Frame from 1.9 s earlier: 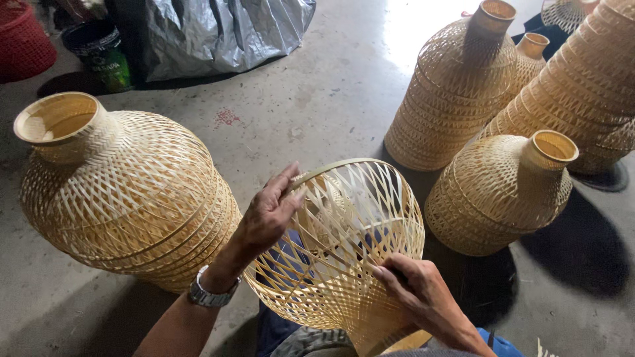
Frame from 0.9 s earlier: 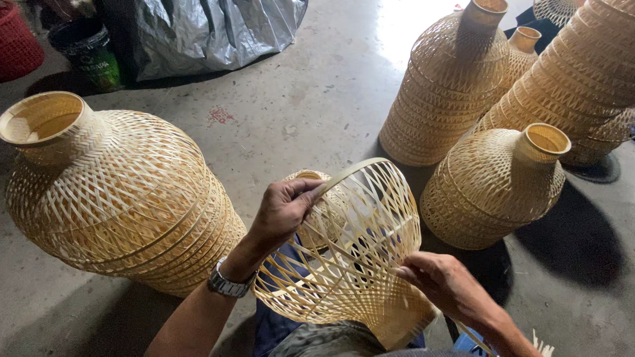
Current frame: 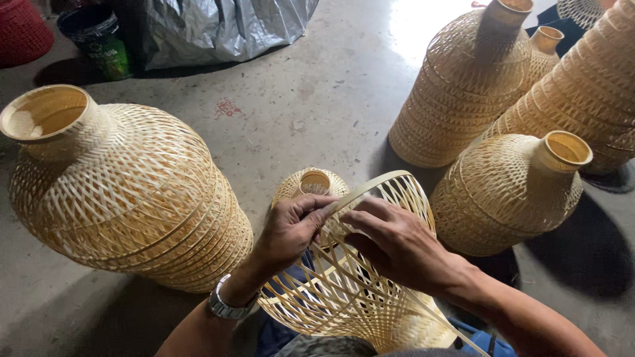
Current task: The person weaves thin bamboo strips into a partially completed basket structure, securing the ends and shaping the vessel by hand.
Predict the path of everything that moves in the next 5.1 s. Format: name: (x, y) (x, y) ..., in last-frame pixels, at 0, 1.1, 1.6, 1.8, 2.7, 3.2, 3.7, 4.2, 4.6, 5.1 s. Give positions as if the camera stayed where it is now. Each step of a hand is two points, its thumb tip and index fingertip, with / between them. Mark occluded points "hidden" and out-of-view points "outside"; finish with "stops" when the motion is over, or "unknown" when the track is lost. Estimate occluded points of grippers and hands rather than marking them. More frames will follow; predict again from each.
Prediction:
thin bamboo strip: (405, 292) (401, 290) (395, 291) (398, 288) (392, 284) (394, 286) hidden hidden hidden hidden

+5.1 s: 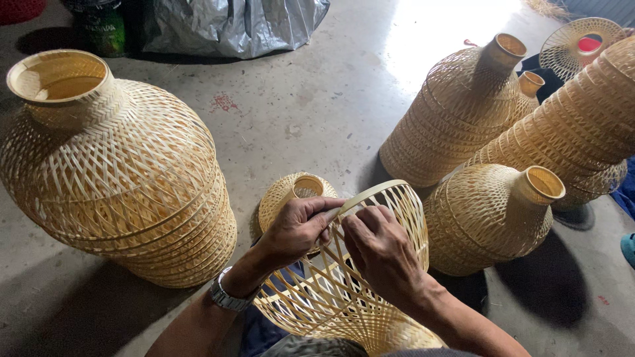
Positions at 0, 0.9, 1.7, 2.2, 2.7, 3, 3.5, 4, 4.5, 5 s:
partly woven bamboo basket: (345, 281) (346, 257) (345, 259) (344, 260) (350, 250) (352, 245) (357, 220) (364, 200) (366, 203) (374, 175)
thin bamboo strip: hidden (383, 277) (378, 288) (377, 290) (383, 270) (371, 263) (373, 250) (390, 214) (395, 211) (412, 204)
left hand: (334, 215)/(350, 203) (315, 195)/(324, 190) (313, 200)/(320, 192) (314, 203)/(321, 195) (314, 204)/(321, 194) (308, 205)/(315, 194) (294, 210)/(298, 192) (308, 215)/(309, 205) (300, 214)/(301, 202) (304, 219)/(292, 187)
right hand: (346, 237)/(343, 221) (394, 285)/(402, 277) (388, 287)/(398, 293) (390, 294)/(403, 299) (392, 281)/(397, 271) (372, 275)/(377, 263) (448, 274)/(448, 274) (412, 238)/(412, 226) (416, 232)/(417, 228) (433, 224)/(435, 220)

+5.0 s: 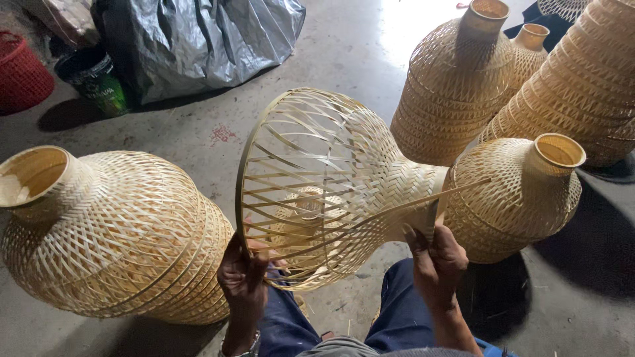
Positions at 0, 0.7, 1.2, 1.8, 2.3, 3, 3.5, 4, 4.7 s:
partly woven bamboo basket: (332, 190) (320, 185) (300, 183) (291, 190) (303, 186) (291, 179) (278, 172) (268, 169) (252, 170)
thin bamboo strip: (379, 214) (364, 223) (341, 221) (330, 228) (331, 228) (327, 215) (320, 207) (316, 204) (303, 199)
left hand: (263, 255)/(247, 223) (252, 253)/(238, 227) (240, 249)/(229, 223) (239, 245)/(234, 225) (259, 255)/(255, 245) (267, 264)/(253, 247) (272, 268)/(261, 256) (277, 263)/(271, 261) (271, 255)/(264, 249)
right hand: (410, 230)/(413, 224) (391, 243)/(396, 233) (380, 247)/(395, 229) (339, 228)/(338, 210) (336, 234)/(337, 222) (334, 217)/(335, 213) (328, 203)/(330, 202) (324, 197)/(324, 196) (312, 191)/(313, 189)

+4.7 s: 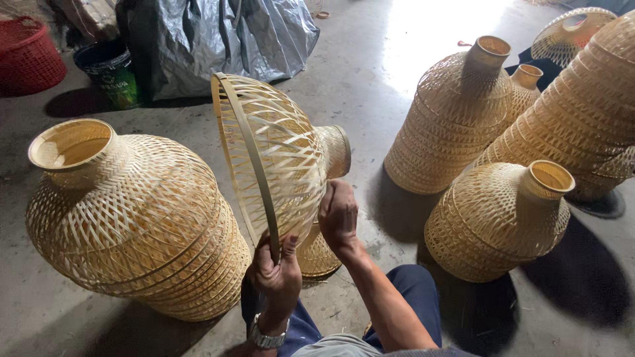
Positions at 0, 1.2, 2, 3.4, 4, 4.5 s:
partly woven bamboo basket: (281, 162) (329, 201) (364, 180) (371, 210) (375, 206) (381, 208)
left hand: (294, 239)/(287, 234) (255, 205)/(262, 191) (299, 220)/(303, 201) (316, 228)/(310, 216) (310, 230)/(307, 215) (297, 232)/(284, 218)
right hand: (330, 188)/(331, 187) (394, 206)/(396, 206) (426, 198)/(428, 195) (415, 179)/(435, 191) (418, 186)/(438, 199) (433, 191)/(444, 200)

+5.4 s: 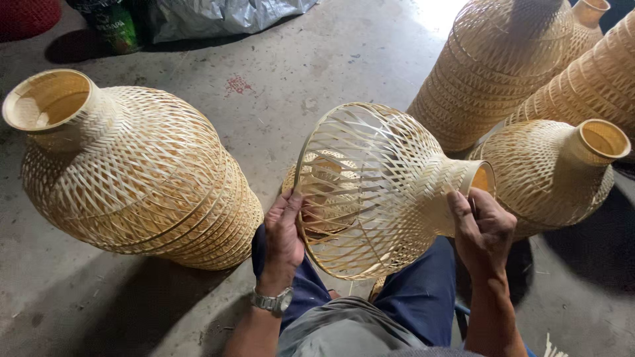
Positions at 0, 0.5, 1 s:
left hand: (296, 194)/(303, 185) (294, 207)/(304, 191) (294, 204)/(303, 187)

